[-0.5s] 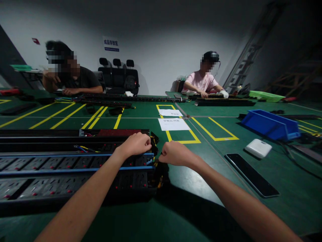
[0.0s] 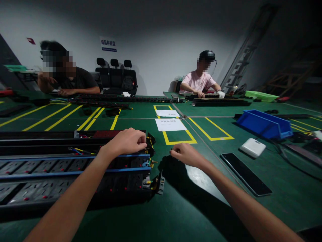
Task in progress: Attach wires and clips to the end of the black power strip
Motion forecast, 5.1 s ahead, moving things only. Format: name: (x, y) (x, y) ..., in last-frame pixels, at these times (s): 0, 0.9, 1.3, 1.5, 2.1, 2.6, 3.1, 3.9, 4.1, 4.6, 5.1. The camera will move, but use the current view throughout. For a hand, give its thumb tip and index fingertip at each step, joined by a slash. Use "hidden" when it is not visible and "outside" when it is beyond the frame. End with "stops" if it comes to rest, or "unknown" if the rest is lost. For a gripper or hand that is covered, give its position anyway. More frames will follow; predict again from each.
small black wire clip: (171, 153) (173, 148) (169, 151) (165, 154) (164, 154) (164, 154) (164, 154) (159, 155) stops
left hand: (145, 145)/(143, 146) (147, 161)/(151, 159) (148, 160)/(150, 159) (149, 161)/(150, 159) (147, 161)/(148, 163) (150, 166)/(153, 160) (149, 165)/(152, 159) stops
right hand: (173, 151)/(178, 156) (174, 151)/(170, 151) (169, 153)/(165, 153) (163, 156)/(159, 157) (164, 157)/(160, 158) (164, 156)/(159, 158) (163, 156)/(158, 157) (159, 156)/(154, 156) (158, 156)/(154, 156) (159, 156)/(158, 158) (159, 156)/(157, 157)

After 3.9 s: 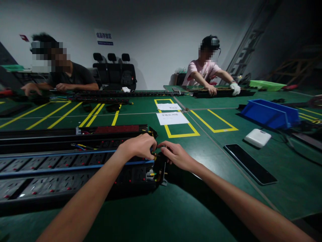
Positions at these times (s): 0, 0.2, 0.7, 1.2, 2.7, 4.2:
left hand: (152, 157)/(154, 152) (152, 157)/(154, 152) (149, 156)/(156, 151) (152, 157)/(155, 152) (156, 154)/(154, 156) (147, 138)/(145, 141)
right hand: (161, 149)/(157, 149) (161, 150)/(157, 149) (162, 150)/(161, 151) (162, 149)/(160, 151) (159, 149)/(157, 149) (162, 145)/(163, 149)

